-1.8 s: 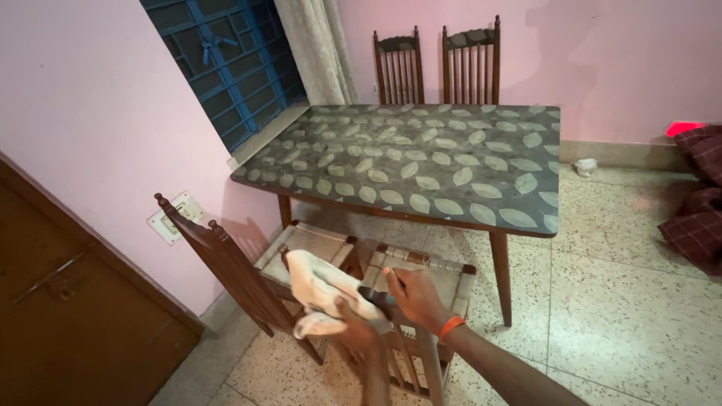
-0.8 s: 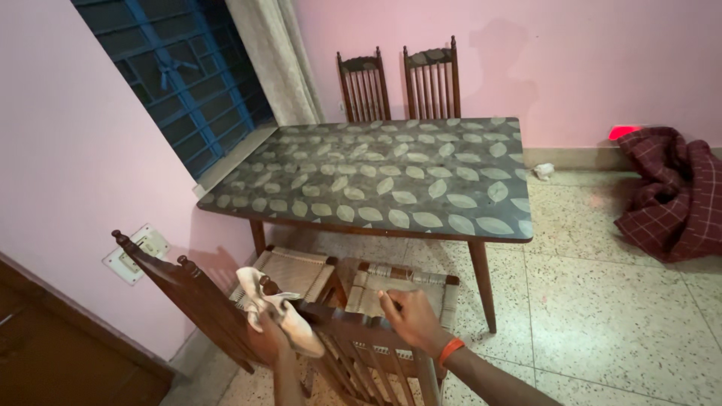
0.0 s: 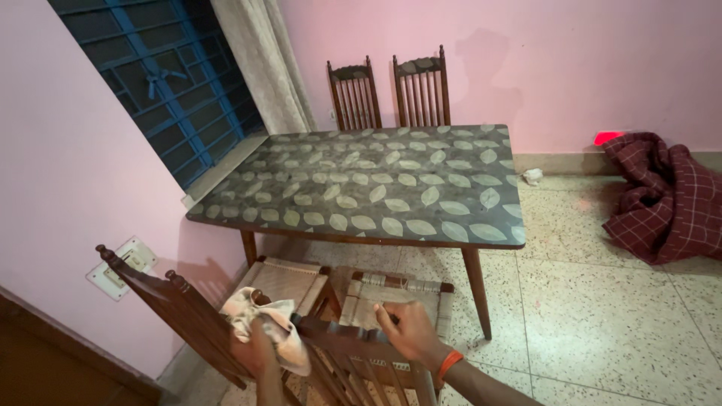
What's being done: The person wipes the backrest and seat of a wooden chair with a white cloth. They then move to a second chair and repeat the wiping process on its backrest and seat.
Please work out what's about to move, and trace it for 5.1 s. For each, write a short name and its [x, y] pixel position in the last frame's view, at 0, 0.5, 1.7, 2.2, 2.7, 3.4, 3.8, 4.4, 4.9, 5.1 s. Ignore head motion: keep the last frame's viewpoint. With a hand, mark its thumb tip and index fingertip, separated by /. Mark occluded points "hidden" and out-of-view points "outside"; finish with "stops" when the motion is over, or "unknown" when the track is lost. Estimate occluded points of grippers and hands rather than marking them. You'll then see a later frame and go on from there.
white cloth: [266, 324] [291, 330] [314, 314] [305, 338] [363, 364] [391, 340] [358, 383] [353, 371] [343, 370] [342, 366]
left hand: [254, 317]/[249, 313] [271, 315]/[276, 321] [303, 303]/[289, 307] [290, 332]/[290, 336] [357, 345]/[353, 347] [383, 331]/[374, 328] [388, 315]/[383, 308] [393, 322]/[386, 312] [384, 309]/[377, 307] [388, 325]/[377, 310]
right hand: [376, 307]/[389, 326] [377, 305]/[392, 324] [378, 310]/[394, 326] [376, 312]/[393, 330] [378, 313]/[393, 329] [393, 311]/[389, 318] [387, 315]/[382, 301] [391, 309]/[386, 302] stops

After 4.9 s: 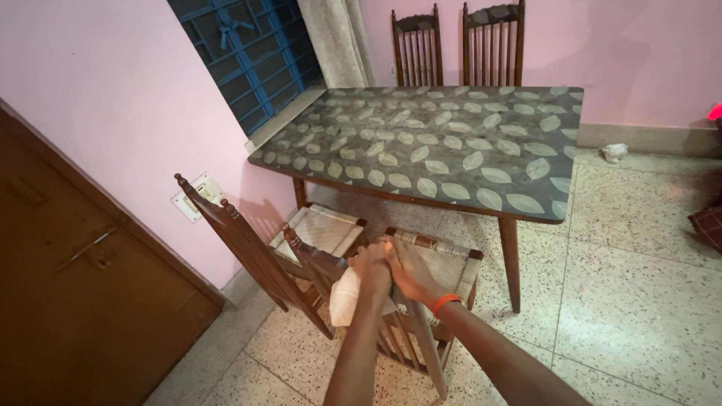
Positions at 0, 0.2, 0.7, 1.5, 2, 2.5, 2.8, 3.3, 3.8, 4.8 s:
white cloth: [347, 297] [347, 294] [370, 290] [372, 273] [352, 288] [375, 279] [370, 288] [370, 273] [367, 260] [356, 247]
left hand: [391, 253]/[386, 251] [392, 267]/[387, 254] [385, 255]/[367, 238] [385, 285]/[366, 269] [382, 267]/[377, 262] [389, 287]/[368, 268] [390, 295]/[373, 262] [381, 253]/[374, 250] [359, 253]/[347, 253] [361, 257]/[336, 247]
right hand: [388, 247]/[385, 239] [387, 247]/[383, 241] [371, 283]/[379, 259] [383, 250]/[384, 252] [378, 254]/[375, 238] [384, 250]/[388, 227] [383, 252]/[382, 232] [380, 257]/[382, 226] [394, 268]/[388, 223] [391, 271]/[374, 256]

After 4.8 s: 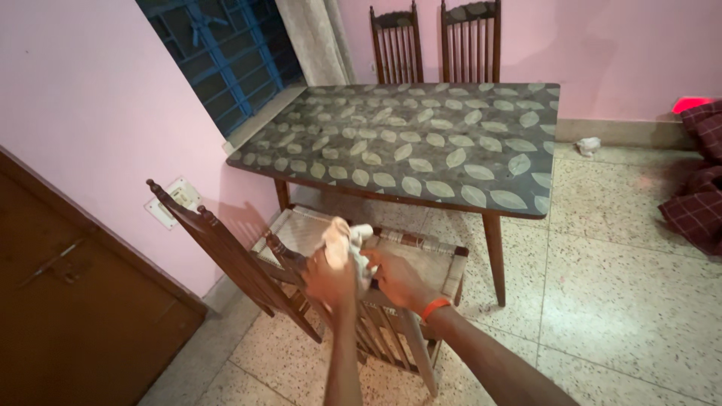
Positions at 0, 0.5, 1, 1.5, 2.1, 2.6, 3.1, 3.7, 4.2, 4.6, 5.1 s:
white cloth: [345, 248] [335, 251] [311, 239] [365, 246] [343, 249] [325, 239] [373, 258] [360, 278] [373, 233] [363, 290] [405, 253]
left hand: [350, 257]/[325, 249] [339, 254]/[311, 249] [316, 241]/[294, 232] [373, 261]/[348, 242] [349, 257]/[322, 245] [324, 243]/[299, 237] [382, 266]/[364, 254] [380, 289]/[327, 260] [408, 284]/[376, 257] [405, 295]/[394, 282] [414, 302]/[385, 275]
right hand: [382, 272]/[364, 258] [377, 254]/[380, 277] [378, 254]/[388, 276] [376, 253]/[383, 272] [380, 253]/[389, 272] [382, 252]/[390, 273] [383, 257]/[387, 240] [364, 292]/[366, 255] [387, 254]/[394, 222] [375, 306]/[371, 255] [408, 261]/[414, 253]

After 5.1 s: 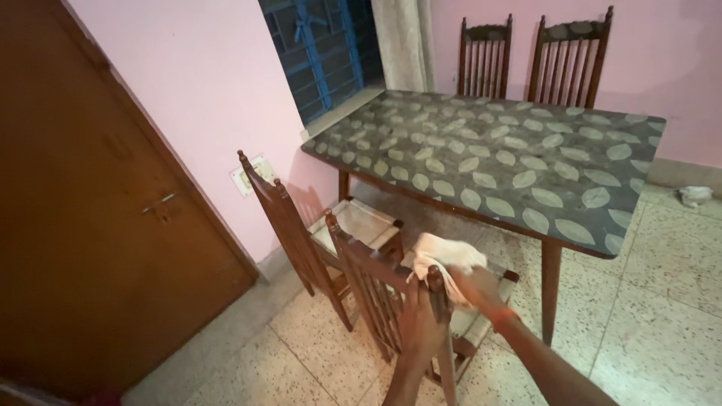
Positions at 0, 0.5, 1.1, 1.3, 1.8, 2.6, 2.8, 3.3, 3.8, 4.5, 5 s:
white cloth: [447, 263] [425, 259] [421, 267] [423, 259] [428, 278] [418, 279] [416, 274] [435, 253] [428, 273] [434, 219] [414, 232]
left hand: [446, 309]/[423, 277] [443, 302]/[433, 292] [443, 300]/[429, 287] [441, 299]/[424, 283] [440, 313]/[426, 289] [375, 282]/[387, 260] [383, 273]/[389, 266] [379, 275]/[386, 254] [383, 273]/[391, 255] [400, 278]/[393, 263] [391, 242]/[384, 225]
right hand: [448, 270]/[455, 265] [416, 291]/[418, 252] [422, 296]/[419, 271] [410, 309]/[418, 285] [415, 282]/[414, 262] [410, 258]/[416, 256] [415, 262]/[412, 254] [409, 287]/[405, 261] [415, 271]/[420, 256] [454, 193]/[441, 199] [458, 204]/[428, 213]

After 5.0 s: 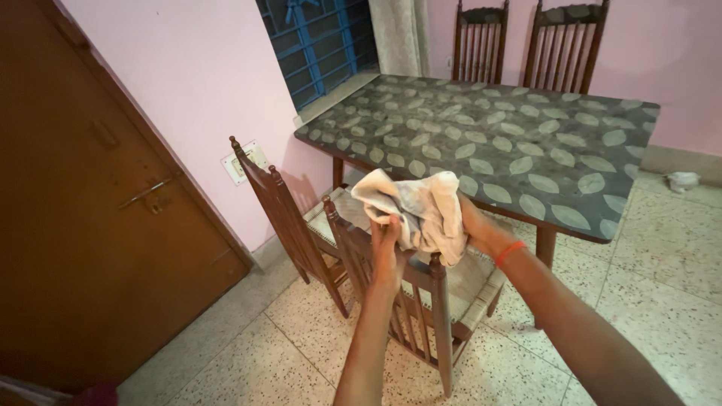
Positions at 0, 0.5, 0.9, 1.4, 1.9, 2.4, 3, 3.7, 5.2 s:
white cloth: [415, 212] [411, 231] [391, 223] [401, 248] [395, 229] [424, 223] [410, 242] [408, 204] [400, 194]
left hand: [393, 221]/[384, 206] [396, 216]/[373, 208] [373, 191]/[361, 182] [394, 168]/[403, 175] [411, 173]/[411, 165] [378, 217]/[371, 175] [395, 175]/[395, 158] [415, 275]/[388, 220] [316, 175]/[306, 162]
right hand: [460, 182]/[429, 193] [455, 210]/[440, 208] [455, 195]/[449, 191] [410, 249]/[409, 218] [419, 210]/[422, 189] [436, 167]/[433, 154] [465, 195]/[423, 143] [424, 153]/[432, 118] [514, 127]/[519, 118]

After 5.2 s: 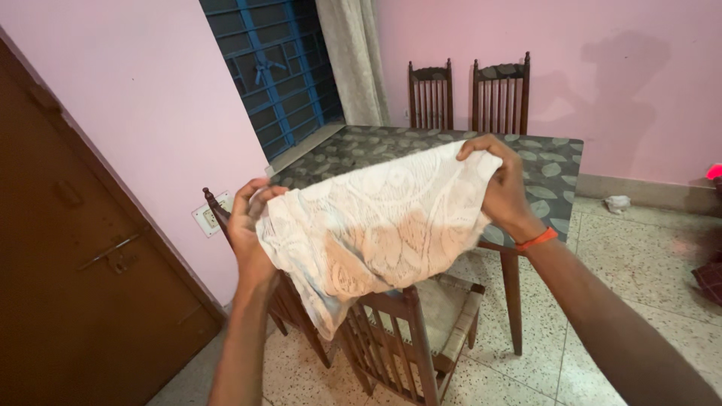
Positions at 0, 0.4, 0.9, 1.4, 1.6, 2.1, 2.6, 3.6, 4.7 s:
white cloth: [372, 229] [384, 244] [379, 233] [405, 229] [409, 230] [428, 207] [417, 218] [389, 226] [386, 247]
left hand: [296, 217]/[286, 207] [301, 223]/[331, 218] [329, 220]/[337, 218] [376, 216]/[394, 196] [382, 229]/[369, 205] [409, 250]/[379, 212] [383, 250]/[380, 245] [387, 251]/[383, 239] [369, 226]/[351, 211]
right hand: [460, 167]/[462, 160] [483, 147]/[449, 139] [410, 205]/[433, 170] [393, 236]/[424, 157] [413, 212]/[426, 182] [442, 197]/[419, 195] [419, 218]/[405, 217] [397, 265]/[403, 235] [386, 263]/[397, 219]

